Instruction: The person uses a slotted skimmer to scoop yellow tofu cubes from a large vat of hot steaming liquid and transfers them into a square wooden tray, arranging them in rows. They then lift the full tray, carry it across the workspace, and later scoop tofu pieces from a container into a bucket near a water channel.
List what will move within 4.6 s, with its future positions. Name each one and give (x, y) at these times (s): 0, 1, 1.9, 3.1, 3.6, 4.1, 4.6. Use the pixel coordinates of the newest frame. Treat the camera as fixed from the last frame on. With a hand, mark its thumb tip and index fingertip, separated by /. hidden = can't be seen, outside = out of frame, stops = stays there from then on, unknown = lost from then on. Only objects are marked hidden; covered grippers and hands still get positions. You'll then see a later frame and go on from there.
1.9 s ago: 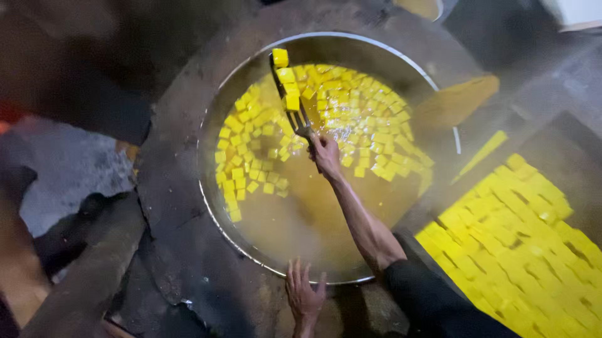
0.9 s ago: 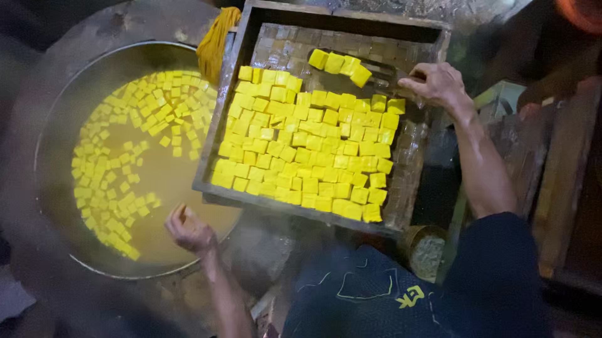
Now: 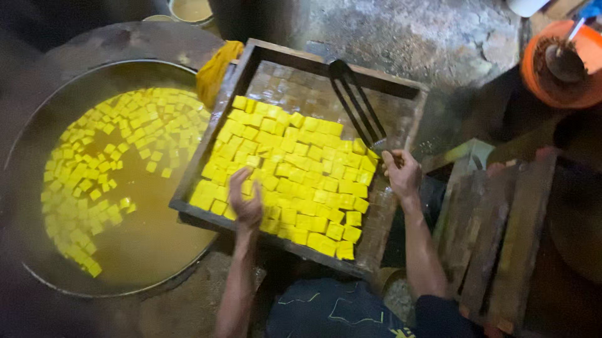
black slotted skimmer: (360, 111) (178, 193) (72, 139) (403, 131) (455, 135) (469, 163) (420, 128)
scoop of yellow tofu cubes: hidden hidden (66, 120) (365, 133) (376, 140) (373, 136) (373, 136)
left hand: (255, 182)/(248, 173) (186, 257)/(172, 258) (186, 260)/(176, 261) (273, 159)/(267, 149) (381, 132)/(380, 120) (368, 125)/(374, 114) (269, 146)/(270, 141)
right hand: (383, 153)/(386, 155) (180, 200)/(195, 202) (90, 150)/(101, 159) (432, 155)/(447, 151) (480, 180)/(497, 179) (488, 208)/(506, 207) (448, 156)/(463, 150)

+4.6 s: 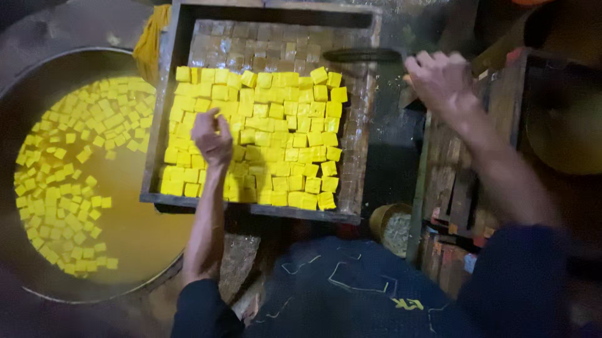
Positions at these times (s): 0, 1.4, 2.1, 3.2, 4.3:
black slotted skimmer: (372, 56) (119, 210) (68, 192) (23, 122) (244, 60)
scoop of yellow tofu cubes: hidden hidden (51, 186) outside (223, 61)
left hand: (219, 117)/(218, 111) (174, 245)/(159, 249) (173, 249)/(161, 252) (179, 256)/(168, 260) (156, 95)/(147, 86)
right hand: (407, 81)/(421, 70) (120, 213)/(135, 208) (86, 198)/(101, 198) (44, 137)/(59, 138) (277, 74)/(284, 66)

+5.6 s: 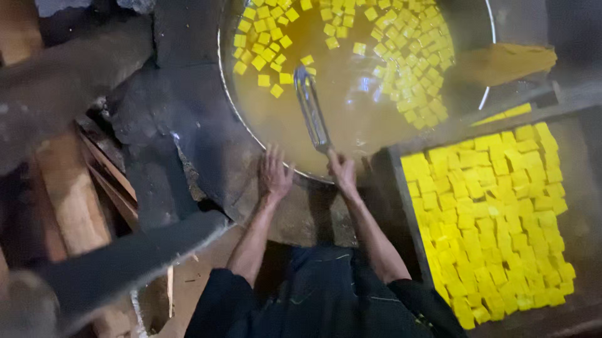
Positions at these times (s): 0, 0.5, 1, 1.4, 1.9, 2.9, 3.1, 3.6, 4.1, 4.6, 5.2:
black slotted skimmer: (311, 113) (306, 86) (276, 44) (336, 72) (349, 6) (554, 271) (568, 273) outside (499, 184) (326, 104) (361, 34)
scoop of yellow tofu cubes: hidden hidden (275, 25) (336, 70) outside (561, 256) (545, 252) hidden hidden hidden hidden
left hand: (293, 162)/(279, 145) (297, 174)/(286, 160) (294, 173)/(284, 161) (294, 177)/(285, 164) (286, 176)/(278, 166) (394, 175)/(395, 168) (472, 213)/(481, 209) (568, 284)/(579, 274) (346, 154)/(341, 143) (302, 174)/(291, 161) (291, 182)/(283, 172)
right hand: (331, 149)/(329, 159) (305, 90)/(311, 101) (283, 69)/(285, 79) (333, 87)/(339, 99) (343, 47)/(336, 56) (559, 309)/(569, 317) (562, 312)/(582, 321) outside (470, 247)/(469, 243) (326, 117)/(329, 129) (359, 95)/(353, 98)

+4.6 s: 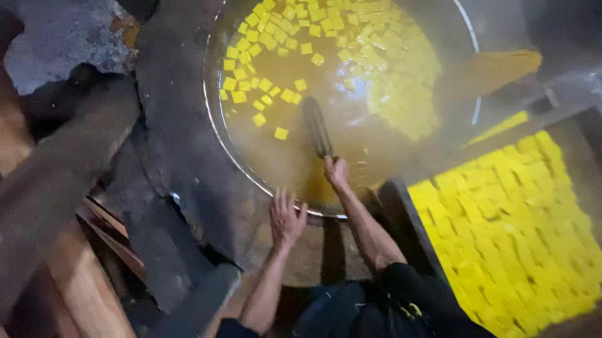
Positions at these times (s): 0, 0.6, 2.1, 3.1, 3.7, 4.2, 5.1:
black slotted skimmer: (318, 131) (342, 66) outside (337, 144) (334, 94) (354, 74) (333, 66)
scoop of yellow tofu cubes: hidden hidden hidden hidden hidden (363, 50) (333, 60)
left hand: (305, 203)/(292, 192) (295, 211)/(285, 201) (573, 283)/(581, 269) (307, 201)/(289, 182) (310, 222)/(298, 202) (315, 217)/(299, 198) (302, 218)/(298, 204)
right hand: (320, 145)/(324, 154) (349, 123)/(344, 126) outside (347, 180)/(342, 191) (330, 99)/(323, 114) (348, 100)/(346, 108) (327, 84)/(331, 93)

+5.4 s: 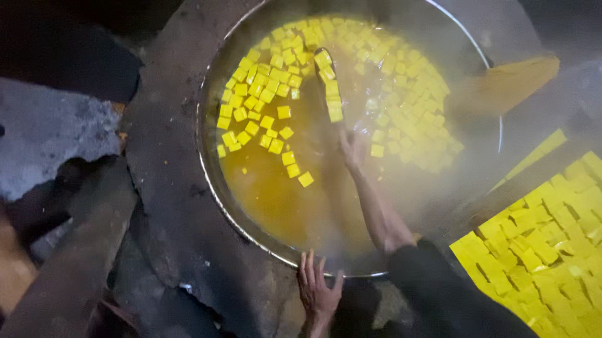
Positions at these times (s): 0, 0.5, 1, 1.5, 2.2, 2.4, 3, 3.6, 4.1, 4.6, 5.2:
black slotted skimmer: (332, 96) (296, 110) (354, 74) outside outside outside outside (323, 206) (313, 164) (276, 137) (516, 206)
scoop of yellow tofu cubes: (330, 86) (293, 103) (345, 45) outside outside outside hidden hidden hidden hidden hidden
scoop of yellow tofu cubes: hidden hidden hidden hidden hidden hidden hidden hidden hidden (258, 118) (505, 181)
left hand: (339, 272)/(321, 258) (337, 271)/(322, 259) (321, 266)/(310, 259) (338, 232)/(333, 223) outside outside (358, 209)/(355, 194) (323, 255)/(310, 242) (332, 269)/(317, 255) (327, 269)/(311, 258) (298, 261)/(289, 253)
right hand: (339, 128)/(343, 132) (311, 125)/(317, 134) (384, 125)/(375, 130) outside outside outside outside (344, 229)/(347, 237) (314, 175)/(325, 176) (297, 159)/(301, 162) (555, 256)/(541, 252)

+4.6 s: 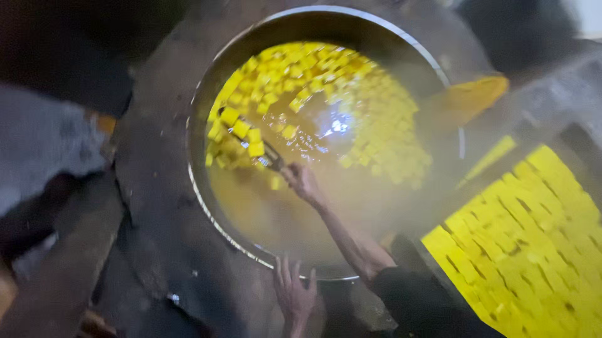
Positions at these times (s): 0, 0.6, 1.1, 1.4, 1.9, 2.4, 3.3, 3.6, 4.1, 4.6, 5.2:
black slotted skimmer: (261, 147) (474, 199) outside outside outside outside (303, 214) (281, 197) (278, 130) (581, 248) outside
scoop of yellow tofu cubes: (244, 131) (462, 177) outside (584, 231) outside outside hidden hidden hidden hidden hidden
scoop of yellow tofu cubes: hidden hidden hidden hidden hidden hidden hidden hidden (263, 108) (544, 196) outside
left hand: (312, 273)/(297, 263) (285, 265)/(276, 259) (339, 274)/(333, 268) (420, 269)/(416, 259) outside outside (301, 262)/(287, 253) (316, 268)/(296, 257) (313, 276)/(295, 263) (277, 263)/(268, 262) (504, 247)/(505, 238)
right hand: (280, 167)/(284, 171) (511, 242)/(501, 240) outside outside outside outside (326, 235)/(329, 244) (286, 210)/(294, 215) (300, 169)/(296, 174) (598, 313)/(588, 308) outside

